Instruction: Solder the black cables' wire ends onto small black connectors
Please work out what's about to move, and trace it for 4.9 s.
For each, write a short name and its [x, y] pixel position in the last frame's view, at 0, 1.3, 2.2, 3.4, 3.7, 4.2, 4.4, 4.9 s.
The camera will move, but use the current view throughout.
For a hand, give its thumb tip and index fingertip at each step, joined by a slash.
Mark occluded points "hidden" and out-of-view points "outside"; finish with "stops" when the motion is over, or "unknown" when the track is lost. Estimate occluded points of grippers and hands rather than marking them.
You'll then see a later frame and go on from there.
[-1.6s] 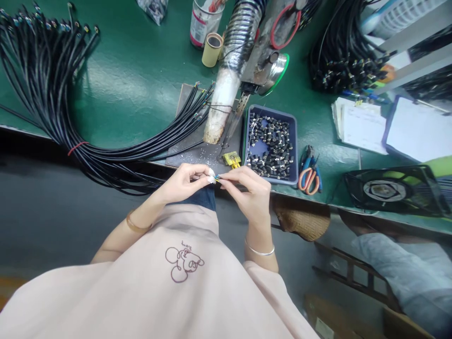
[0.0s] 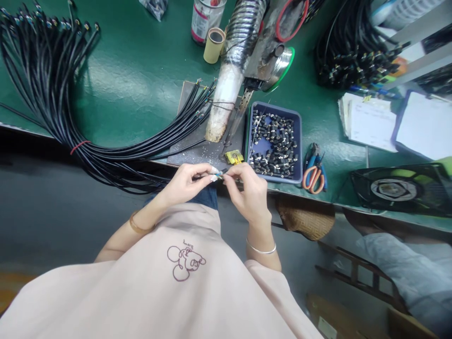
black cable with colored wire ends: [203, 175] [203, 161] [203, 162] [203, 162] [203, 160] [205, 165] stops
small black connector: [224, 175] [227, 157] [226, 159] [225, 158] [225, 156] [227, 161] stops
left hand: [218, 177]/[215, 182] [226, 162]/[219, 164] [224, 163]/[218, 165] [223, 161]/[216, 166] [224, 158]/[217, 165] [220, 163]/[217, 172] [219, 168]/[217, 175] [220, 167]/[217, 171]
right hand: [227, 175]/[226, 180] [227, 163]/[225, 168] [227, 164]/[227, 170] [226, 162]/[224, 167] [227, 161]/[224, 165] [229, 165]/[228, 169] [249, 162]/[247, 163] [227, 161]/[225, 169]

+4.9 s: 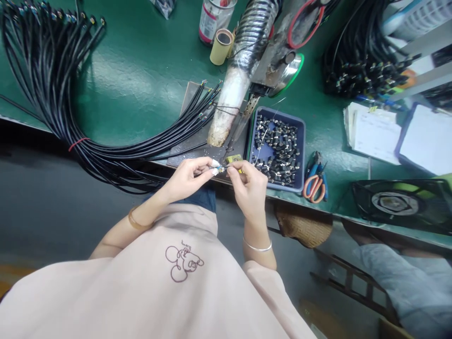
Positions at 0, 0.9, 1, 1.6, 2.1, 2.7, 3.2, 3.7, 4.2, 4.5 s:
right hand: [228, 166]/[226, 173] [225, 168]/[224, 176] [225, 168]/[224, 177] [226, 172]/[223, 176] [226, 171]/[223, 172] [228, 175]/[224, 171] [229, 174]/[227, 177] [229, 167]/[226, 172] stops

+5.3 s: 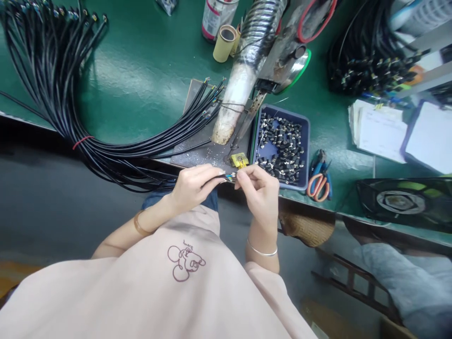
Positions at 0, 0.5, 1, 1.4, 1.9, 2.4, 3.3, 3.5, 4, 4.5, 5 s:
black cable with colored wire ends: [215, 177] [203, 178] [205, 182] [206, 182] [205, 170] [210, 163] [208, 163] [210, 174] [209, 177] [207, 178] [208, 168]
small black connector: [235, 176] [229, 178] [223, 177] [230, 180] [229, 170] [231, 162] [229, 164] [231, 171] [229, 175] [229, 176] [230, 166]
left hand: [223, 179]/[225, 176] [219, 181]/[213, 189] [220, 183]/[213, 191] [224, 184]/[219, 188] [223, 174]/[217, 179] [224, 165]/[216, 171] [221, 169]/[214, 174] [221, 175]/[213, 181] [219, 177]/[220, 181] [220, 179]/[222, 184] [224, 171]/[220, 175]
right hand: [235, 169]/[236, 182] [233, 179]/[231, 171] [226, 181]/[218, 177] [229, 175]/[226, 183] [258, 175]/[262, 169] [232, 167]/[229, 171] [233, 170]/[232, 174] [243, 167]/[241, 168] [230, 171]/[226, 176] [231, 174]/[228, 173] [232, 172]/[233, 176]

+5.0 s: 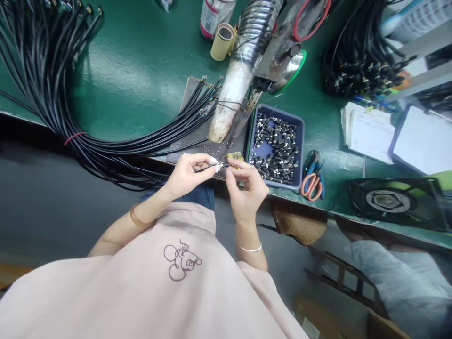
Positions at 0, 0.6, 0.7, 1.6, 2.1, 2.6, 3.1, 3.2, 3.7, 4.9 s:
black cable with colored wire ends: [204, 167] [206, 162] [206, 162] [206, 164] [207, 163] [206, 170] [208, 177] [207, 177] [202, 172] [207, 160]
left hand: [220, 170]/[217, 174] [220, 161]/[216, 167] [220, 161]/[216, 167] [220, 164]/[212, 170] [221, 162]/[216, 165] [221, 173]/[217, 173] [219, 174]/[223, 175] [218, 174]/[222, 176] [221, 177]/[216, 179] [228, 164]/[219, 164]
right hand: [228, 171]/[229, 175] [227, 164]/[226, 169] [226, 165]/[225, 169] [226, 167]/[225, 173] [227, 166]/[225, 172] [237, 169]/[237, 174] [228, 172]/[224, 182] [226, 173]/[223, 181] [267, 179]/[270, 172] [229, 164]/[226, 171]

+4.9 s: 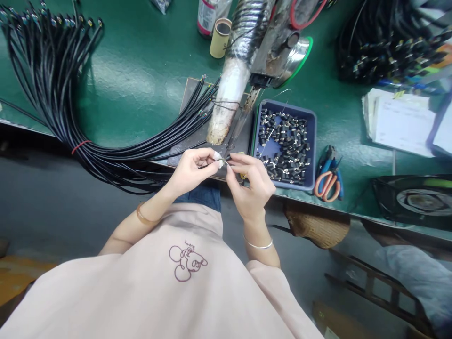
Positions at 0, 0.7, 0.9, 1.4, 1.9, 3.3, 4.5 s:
left hand: [228, 167]/[219, 167] [222, 173]/[220, 177] [220, 172]/[218, 178] [219, 171]/[219, 175] [218, 164]/[215, 171] [221, 164]/[218, 169] [222, 168]/[216, 172]

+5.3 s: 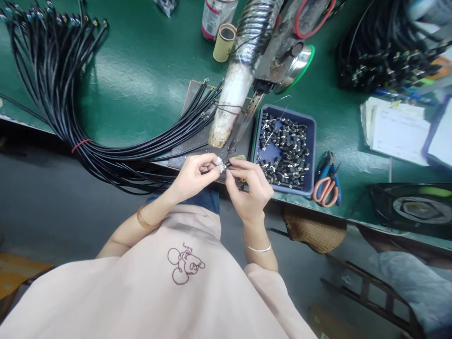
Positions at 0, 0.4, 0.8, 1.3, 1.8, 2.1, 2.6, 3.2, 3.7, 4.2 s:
black cable with colored wire ends: [208, 169] [206, 175] [204, 181] [202, 181] [203, 182] [206, 183] [201, 185] [199, 181] [194, 182] [194, 182]
small black connector: [229, 165] [229, 177] [231, 180] [229, 181] [230, 181] [230, 182] [224, 183] [225, 181] [221, 179] [220, 179]
left hand: [223, 170]/[217, 174] [223, 180]/[216, 184] [219, 181]/[219, 189] [217, 180]/[205, 196] [218, 181]/[211, 192] [219, 184]/[215, 188] [215, 184]/[213, 192] [216, 186]/[209, 189] stops
right hand: [228, 171]/[226, 176] [231, 176]/[229, 181] [233, 168]/[238, 176] [230, 169]/[235, 177] [229, 169]/[235, 176] [230, 172]/[236, 177] [248, 174]/[245, 175] [327, 188]/[329, 186] unknown

